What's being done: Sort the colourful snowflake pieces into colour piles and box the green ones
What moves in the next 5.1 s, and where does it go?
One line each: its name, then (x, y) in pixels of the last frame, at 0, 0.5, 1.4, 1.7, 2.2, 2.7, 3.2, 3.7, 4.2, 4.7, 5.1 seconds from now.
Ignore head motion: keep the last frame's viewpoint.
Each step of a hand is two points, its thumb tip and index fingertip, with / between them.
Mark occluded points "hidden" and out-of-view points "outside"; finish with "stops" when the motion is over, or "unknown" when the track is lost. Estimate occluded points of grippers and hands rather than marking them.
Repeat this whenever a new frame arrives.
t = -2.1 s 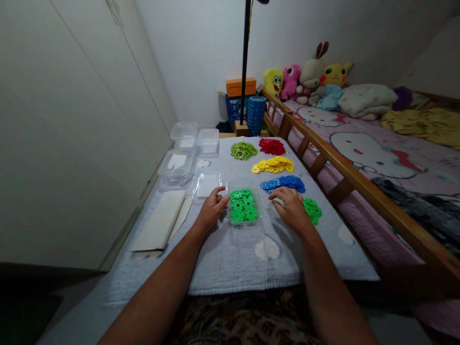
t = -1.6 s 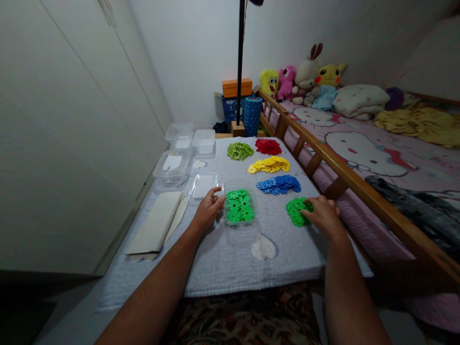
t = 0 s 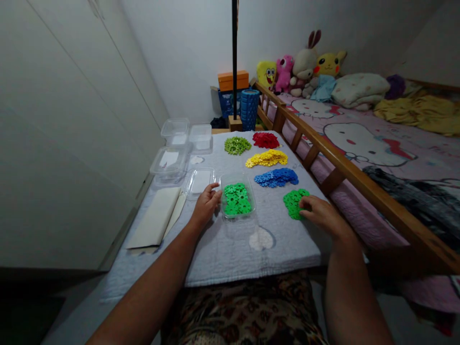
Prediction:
pile of green snowflake pieces: (295, 203) (295, 203) (292, 205) (282, 204) (268, 204) (268, 207) (272, 212) stops
green snowflake piece: (299, 208) (245, 196) hidden hidden hidden hidden hidden hidden hidden hidden hidden
green snowflake piece: hidden hidden hidden hidden hidden hidden (266, 194) (242, 195) hidden hidden hidden
green snowflake piece: hidden hidden hidden hidden hidden hidden hidden hidden hidden (264, 206) (249, 192)
right hand: (302, 213)/(301, 212) (247, 194)/(244, 194) (290, 196)/(288, 193) (278, 200)/(279, 195) (265, 202)/(265, 193) (269, 203)/(265, 198) (271, 194)/(266, 192) (248, 193)/(244, 190) (270, 204)/(268, 198) (268, 203)/(267, 205) (253, 190)/(252, 191)

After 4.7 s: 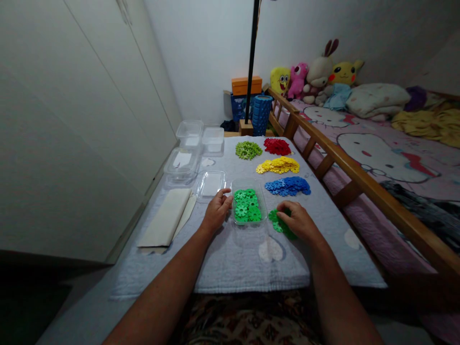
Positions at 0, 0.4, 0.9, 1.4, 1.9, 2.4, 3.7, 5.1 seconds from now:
green snowflake piece: (275, 215) (261, 199) hidden hidden hidden hidden hidden hidden
green snowflake piece: hidden hidden hidden hidden (275, 211) (269, 200) hidden hidden
right hand: (279, 212)/(278, 213) (265, 197)/(264, 198) (288, 199)/(285, 197) (281, 214)/(277, 208) (279, 209)/(278, 211) (274, 197)/(271, 197) (281, 212)/(278, 208) (268, 188)/(264, 184)

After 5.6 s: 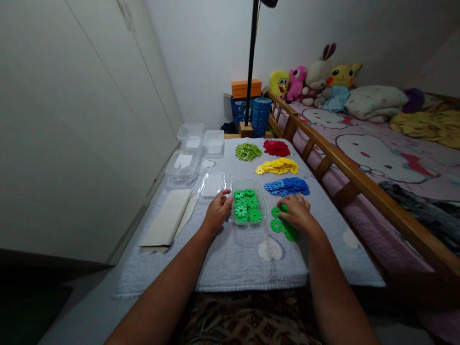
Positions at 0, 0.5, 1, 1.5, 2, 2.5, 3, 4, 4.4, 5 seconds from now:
pile of green snowflake pieces: (283, 223) (283, 223) (283, 223) (283, 223) (283, 223) (283, 223) (283, 223) (291, 219) (293, 216) (280, 215)
green snowflake piece: (276, 212) (267, 200) hidden hidden hidden hidden hidden hidden hidden hidden
green snowflake piece: (276, 225) (276, 225) (276, 225) (275, 225) (265, 210) hidden hidden hidden hidden hidden
right hand: (280, 213)/(277, 208) (271, 198)/(269, 198) (272, 200)/(266, 199) (278, 225)/(275, 222) (269, 207)/(269, 209) (262, 203)/(258, 202) (294, 210)/(292, 207) (287, 228)/(286, 208) (289, 221)/(295, 208) (292, 212)/(290, 212)

